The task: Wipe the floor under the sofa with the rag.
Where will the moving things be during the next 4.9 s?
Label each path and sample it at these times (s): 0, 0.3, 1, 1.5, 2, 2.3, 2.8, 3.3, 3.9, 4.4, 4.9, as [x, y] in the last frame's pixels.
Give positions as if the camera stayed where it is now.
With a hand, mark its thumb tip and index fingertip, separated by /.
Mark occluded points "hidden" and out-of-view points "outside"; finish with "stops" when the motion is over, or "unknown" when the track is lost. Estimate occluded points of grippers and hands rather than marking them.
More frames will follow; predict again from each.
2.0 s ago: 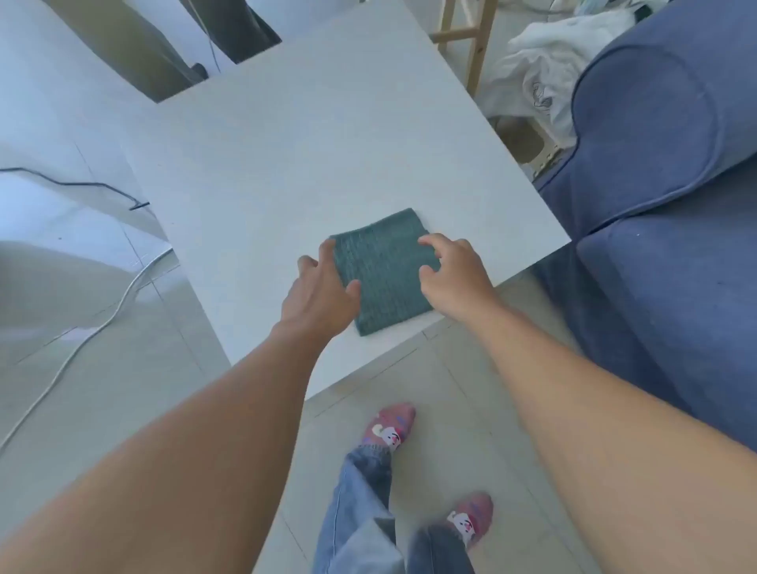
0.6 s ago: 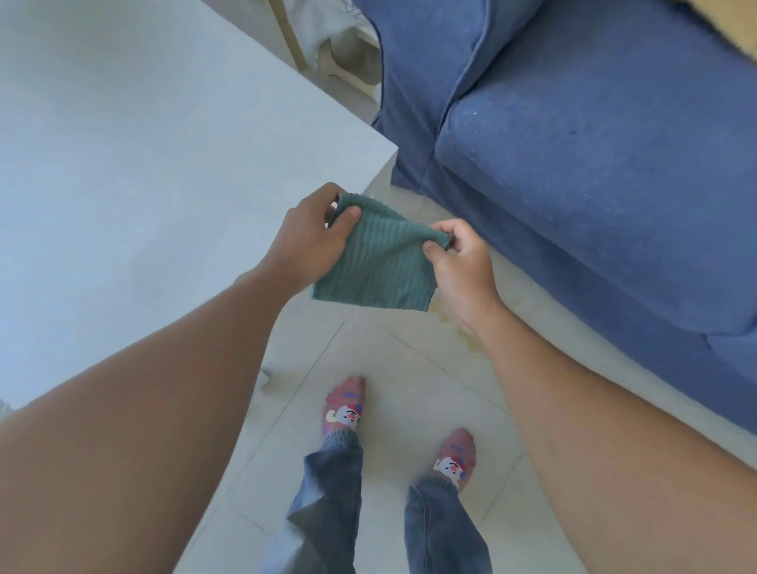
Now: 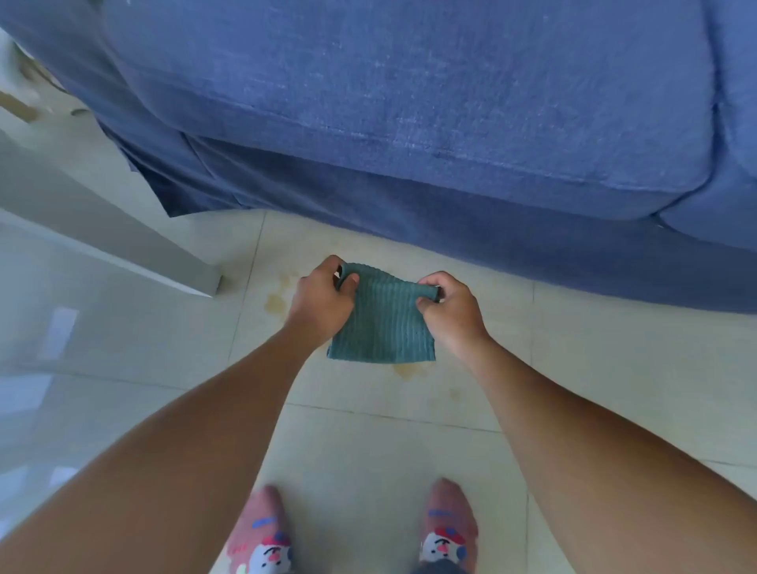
teal ribbed rag: [383, 317] [395, 298] [433, 303] [467, 335] [482, 385] [475, 346] [501, 363] [516, 323] [470, 270] [476, 313] [443, 372]
left hand: [351, 270]/[347, 280] [377, 262]/[374, 270] [409, 273]/[407, 278] [394, 318]/[409, 280] [351, 337]/[398, 274] [352, 338]/[397, 276] [369, 330]/[401, 275] [369, 329]/[396, 267] [371, 325]/[393, 271] [349, 324]/[385, 278] [346, 326]/[382, 276]
right hand: [425, 297]/[417, 289] [423, 290]/[422, 280] [461, 296]/[458, 288] [491, 334]/[502, 318] [465, 377]/[493, 357] [456, 336]/[483, 318] [484, 347]/[517, 337] [497, 309]/[528, 299] [449, 258]/[471, 241] [455, 302]/[479, 283] [419, 363]/[449, 344]

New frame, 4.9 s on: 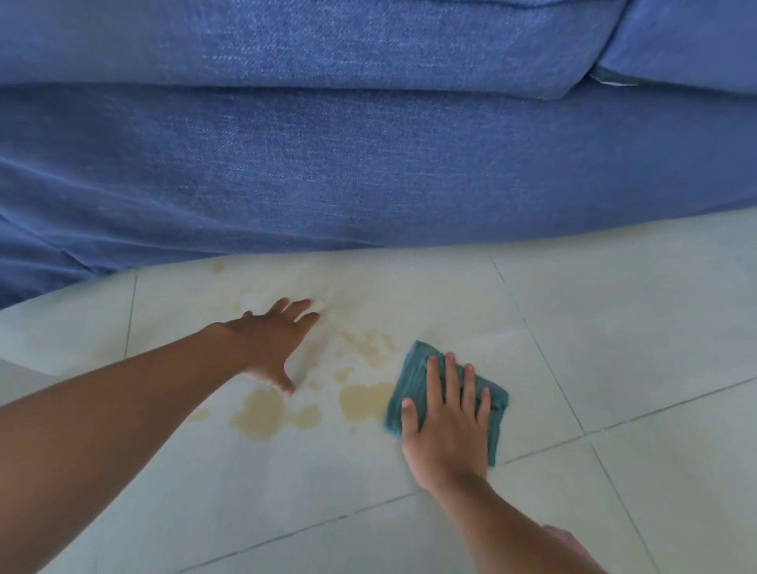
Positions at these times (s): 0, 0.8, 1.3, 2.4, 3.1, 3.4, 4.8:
teal ribbed rag: [447, 401] [446, 360] [442, 389] [409, 269] [502, 374] [488, 313] [196, 307]
left hand: [289, 393]/[318, 308] [242, 411]/[285, 318] [253, 386]/[280, 307] [269, 373]/[293, 302] [270, 375]/[295, 300] [273, 369]/[292, 302] [143, 523]/[140, 402]
right hand: [411, 401]/[437, 362] [413, 360]/[430, 319] [411, 388]/[431, 343] [381, 269]/[393, 239] [473, 375]/[485, 332] [458, 312]/[475, 279] [151, 328]/[146, 286]

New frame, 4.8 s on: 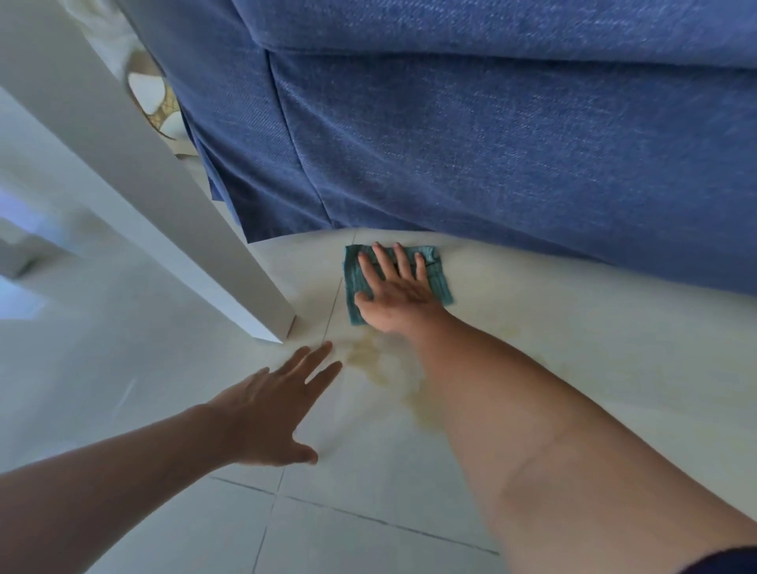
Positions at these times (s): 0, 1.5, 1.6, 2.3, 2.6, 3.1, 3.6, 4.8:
teal ribbed rag: [397, 281] [391, 418] [394, 426] [470, 495] [627, 524] [641, 410] [580, 322] [451, 445]
left hand: [326, 457]/[345, 352] [294, 450]/[327, 338] [294, 450]/[330, 340] [397, 375]/[416, 316] [429, 387]/[443, 316] [396, 438]/[439, 322] [399, 436]/[423, 320] [347, 421]/[386, 306]
right hand: [360, 288]/[364, 249] [347, 432]/[357, 372] [349, 440]/[358, 379] [421, 510]/[431, 440] [568, 520]/[589, 454] [596, 399]/[628, 356] [540, 317]/[564, 280] [404, 454]/[421, 391]

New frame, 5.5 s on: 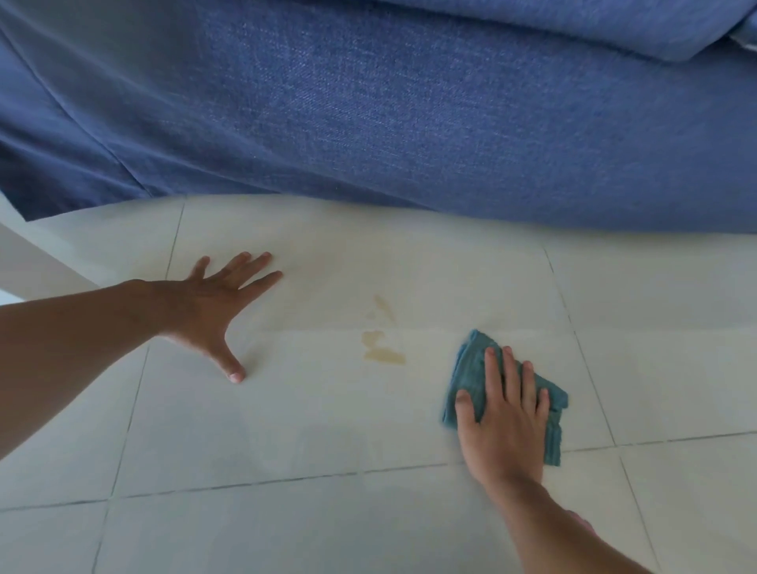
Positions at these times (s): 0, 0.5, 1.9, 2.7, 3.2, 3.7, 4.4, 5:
teal ribbed rag: [505, 398] [466, 298] [331, 367] [502, 433] [421, 337] [452, 319] [185, 339] [176, 369]
left hand: [244, 389]/[281, 269] [240, 386]/[272, 272] [210, 405]/[258, 290] [259, 390]/[313, 288] [256, 383]/[293, 292] [186, 421]/[209, 325] [85, 480]/[88, 383] [87, 483]/[58, 368]
right hand: [468, 391]/[495, 351] [433, 289]/[459, 259] [285, 375]/[306, 322] [466, 403]/[507, 389] [386, 335]/[409, 295] [413, 305]/[449, 280] [123, 363]/[144, 301] [118, 400]/[117, 337]

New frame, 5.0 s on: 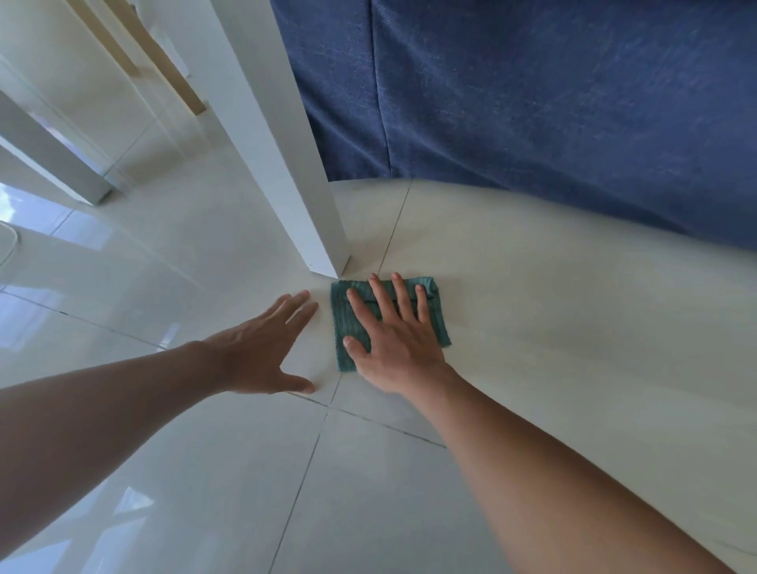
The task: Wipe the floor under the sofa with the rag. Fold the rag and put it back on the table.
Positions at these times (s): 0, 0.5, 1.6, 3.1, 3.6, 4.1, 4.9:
teal ribbed rag: [388, 322] [411, 311] [730, 457] [541, 273] [525, 364] [531, 367] [561, 334]
left hand: [319, 387]/[314, 296] [321, 373]/[325, 289] [477, 326]/[501, 275] [425, 303]/[436, 258] [509, 306]/[523, 280] [525, 319]/[517, 316] [503, 323]/[535, 291]
right hand: [347, 333]/[353, 284] [377, 313]/[380, 272] [689, 436]/[744, 421] [508, 269]/[530, 237] [571, 339]/[576, 308] [579, 349]/[575, 341] [610, 320]/[603, 306]

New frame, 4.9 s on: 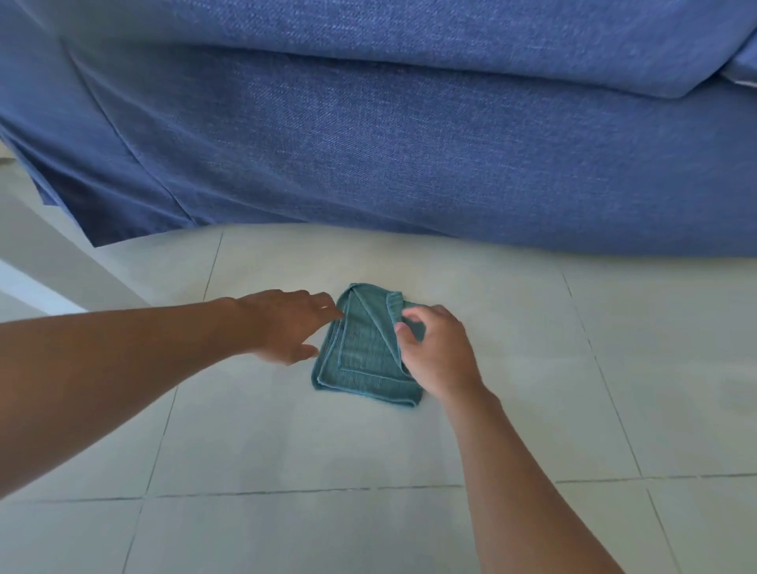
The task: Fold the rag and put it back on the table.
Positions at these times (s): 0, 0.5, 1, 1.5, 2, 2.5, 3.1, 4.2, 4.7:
teal ribbed rag: [370, 346] [366, 345] [371, 356] [373, 345] [379, 345] [376, 346] [377, 354] [385, 341] [350, 359]
left hand: [319, 350]/[345, 312] [326, 334]/[348, 296] [377, 311]/[407, 299] [338, 322]/[343, 328] [346, 380]/[359, 348] [353, 350]/[354, 345] [324, 384]/[333, 386] [362, 310]/[362, 297] [318, 351]/[324, 330]
right hand: [401, 324]/[399, 313] [380, 329]/[392, 300] [393, 338]/[386, 322] [374, 357]/[372, 349] [384, 364]/[380, 357] [404, 383]/[402, 353] [409, 412]/[401, 406] [436, 314]/[436, 303] [381, 357]/[375, 339]

